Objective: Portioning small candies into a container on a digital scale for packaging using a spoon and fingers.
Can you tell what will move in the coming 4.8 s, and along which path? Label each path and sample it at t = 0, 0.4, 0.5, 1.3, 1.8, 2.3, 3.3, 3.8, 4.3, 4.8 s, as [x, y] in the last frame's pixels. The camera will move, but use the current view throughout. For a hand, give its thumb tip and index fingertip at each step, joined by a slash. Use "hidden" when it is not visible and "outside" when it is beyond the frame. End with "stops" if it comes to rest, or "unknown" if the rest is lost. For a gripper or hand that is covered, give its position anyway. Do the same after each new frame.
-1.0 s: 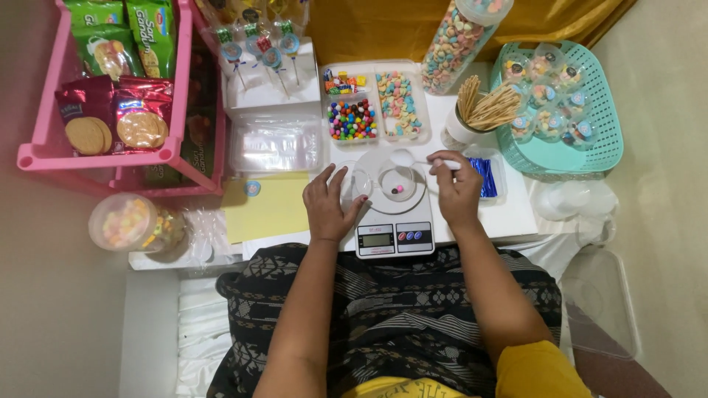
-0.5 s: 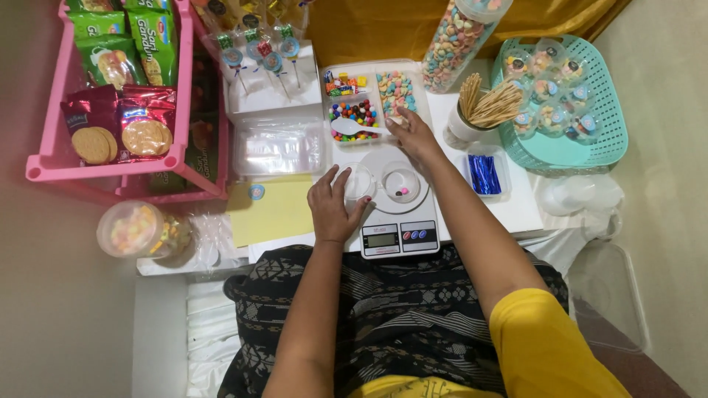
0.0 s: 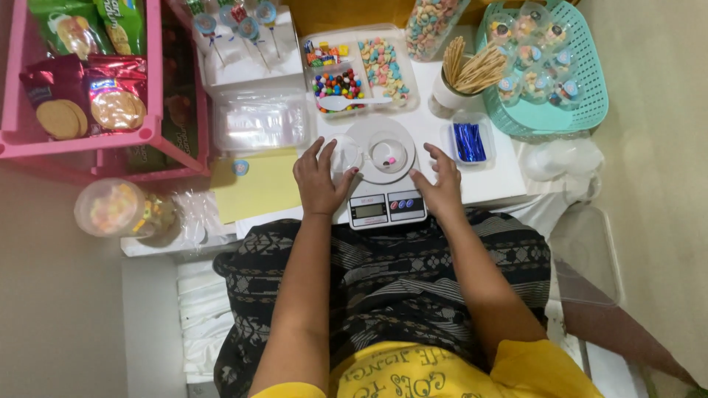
white plastic spoon: [352, 102] [352, 102] [352, 102] [352, 102] [346, 101] [357, 87] [353, 79] [346, 79] [357, 83] [402, 128]
small green candy: hidden hidden hidden hidden hidden hidden hidden hidden [335, 89] [376, 131]
right hand: [410, 175]/[426, 147] [397, 203]/[420, 166] [396, 205]/[419, 167] [412, 156]/[423, 135] [381, 107]/[376, 92] [389, 75]/[390, 80] [384, 67]/[381, 75] [374, 64]/[370, 77] [395, 75]/[390, 72] [446, 118]/[441, 112]

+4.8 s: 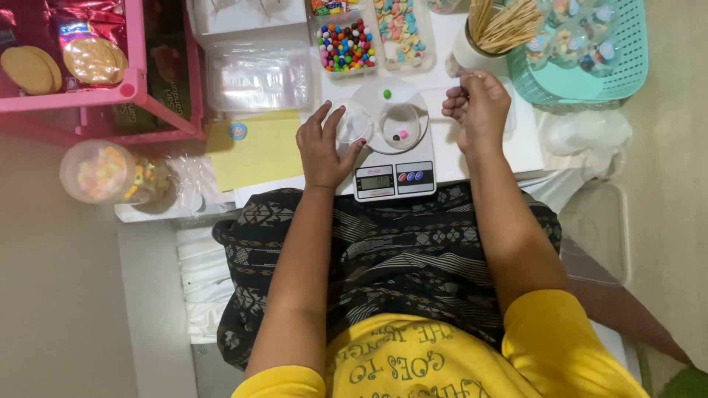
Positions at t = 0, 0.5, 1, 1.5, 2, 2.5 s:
white plastic spoon: [418, 91] [433, 127] [425, 131] [427, 99] [376, 52] [369, 50]
small clear cup with hinged lid: [400, 127] [397, 138] [394, 137] [389, 133] [384, 134] [383, 130]
small green candy: [387, 94] [396, 126] [388, 130] [372, 137] stops
left hand: [364, 139]/[342, 108] [363, 147]/[342, 120] [362, 146]/[341, 119] [357, 144]/[328, 112] stops
right hand: [467, 82]/[463, 74] [474, 121]/[470, 115] [462, 128]/[460, 121] [467, 101]/[464, 89] [405, 50]/[400, 40] [397, 46]/[392, 38]

